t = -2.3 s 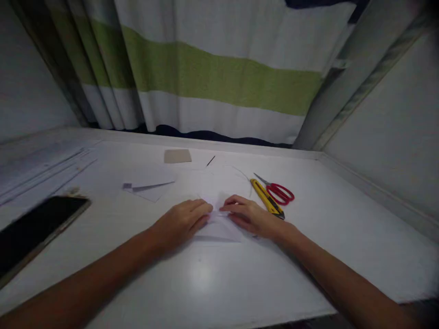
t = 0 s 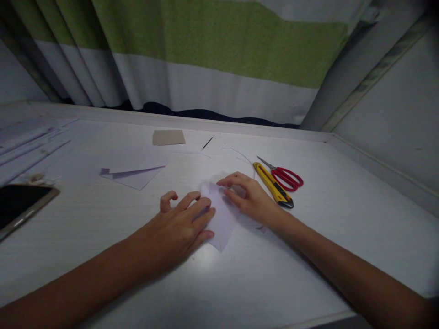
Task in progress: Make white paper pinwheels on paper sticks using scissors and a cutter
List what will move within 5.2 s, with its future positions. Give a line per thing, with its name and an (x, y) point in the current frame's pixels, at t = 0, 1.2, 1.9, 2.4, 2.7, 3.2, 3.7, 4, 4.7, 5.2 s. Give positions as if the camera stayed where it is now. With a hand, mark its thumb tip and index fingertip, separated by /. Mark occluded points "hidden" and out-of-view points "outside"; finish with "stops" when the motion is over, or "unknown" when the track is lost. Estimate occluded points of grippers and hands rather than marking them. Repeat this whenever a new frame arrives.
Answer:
right hand: (226, 193)/(217, 186) (223, 208)/(214, 208) (220, 209)/(214, 208) (240, 200)/(248, 202) (237, 207)/(243, 214) (230, 214)/(223, 213) (230, 218)/(223, 210) (230, 218)/(228, 208) (226, 215)/(222, 213) (223, 216)/(217, 215)

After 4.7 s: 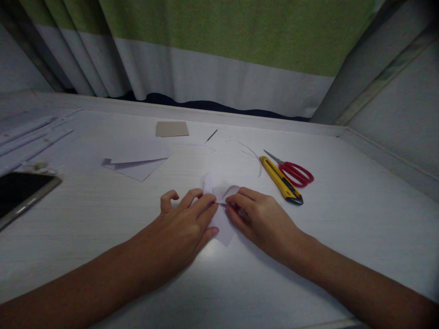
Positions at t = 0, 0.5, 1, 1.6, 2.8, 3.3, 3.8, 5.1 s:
white paper pinwheel: (221, 207) (220, 207) (219, 209) (216, 209) (216, 210) (216, 210) (211, 208) (226, 207)
left hand: (214, 224)/(220, 211) (213, 224)/(219, 209) (211, 230)/(219, 211) (205, 213)/(218, 206) (204, 220)/(219, 210) (204, 222)/(222, 212) (175, 200)/(203, 198) (210, 219)/(220, 211)
right hand: (230, 210)/(225, 207) (226, 211)/(220, 209) (224, 214)/(221, 213) (223, 215)/(221, 213) (224, 214)/(218, 211) (224, 213)/(217, 211) (225, 214)/(221, 212) (261, 221)/(239, 206)

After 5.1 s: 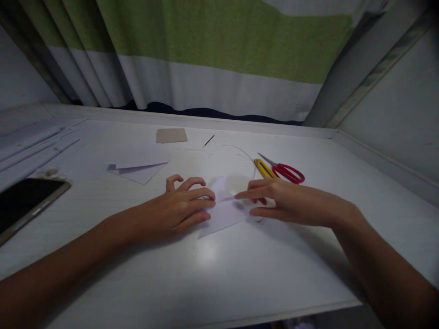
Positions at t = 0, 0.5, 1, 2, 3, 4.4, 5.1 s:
right hand: (253, 215)/(234, 203) (243, 219)/(233, 213) (246, 216)/(237, 213) (233, 202)/(224, 198) (230, 205)/(230, 183) (229, 207)/(224, 185) (220, 215)/(218, 214)

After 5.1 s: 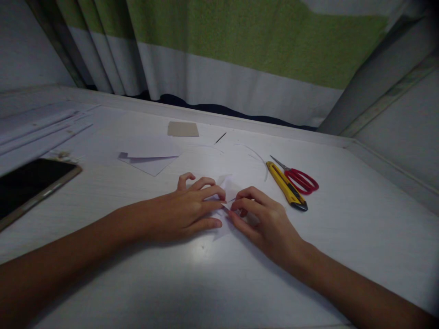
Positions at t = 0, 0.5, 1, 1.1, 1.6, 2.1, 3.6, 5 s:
white paper pinwheel: (226, 205) (226, 202) (226, 204) (225, 204) (226, 207) (230, 202) (237, 205) (236, 202)
yellow box cutter: (287, 186) (287, 186) (287, 186) (287, 186) (287, 186) (287, 186) (296, 163) (316, 149)
left hand: (221, 223)/(226, 215) (226, 228)/(229, 209) (226, 224)/(229, 210) (225, 222)/(228, 211) (219, 208)/(230, 205) (220, 210)/(230, 209) (222, 217)/(235, 214) (219, 216)/(233, 214)
right hand: (234, 215)/(231, 214) (233, 206)/(230, 207) (229, 207)/(226, 208) (229, 209)/(225, 209) (228, 209)/(225, 209) (246, 195)/(238, 202) (291, 158)/(289, 160) (322, 138)/(307, 145)

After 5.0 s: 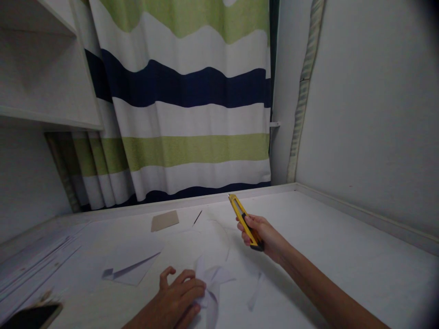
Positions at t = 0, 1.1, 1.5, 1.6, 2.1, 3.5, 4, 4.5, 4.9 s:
yellow box cutter: (246, 222) (235, 225) (240, 256) (238, 256) (235, 265) hidden (232, 272) (230, 271) (229, 270)
right hand: (243, 216)/(240, 222) (225, 228)/(221, 231) (226, 265)/(218, 261) (226, 266)/(217, 262) (224, 274)/(215, 269) unknown

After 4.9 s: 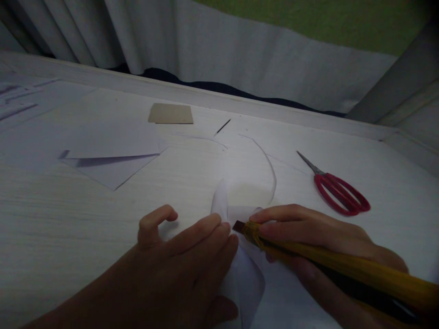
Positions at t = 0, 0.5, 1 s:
yellow box cutter: (335, 267) (332, 267) (325, 268)
left hand: (236, 300)/(237, 253) (236, 297)/(238, 250) (226, 297)/(235, 250)
right hand: (283, 259)/(258, 239) (274, 253)/(257, 239) (278, 263)/(257, 243)

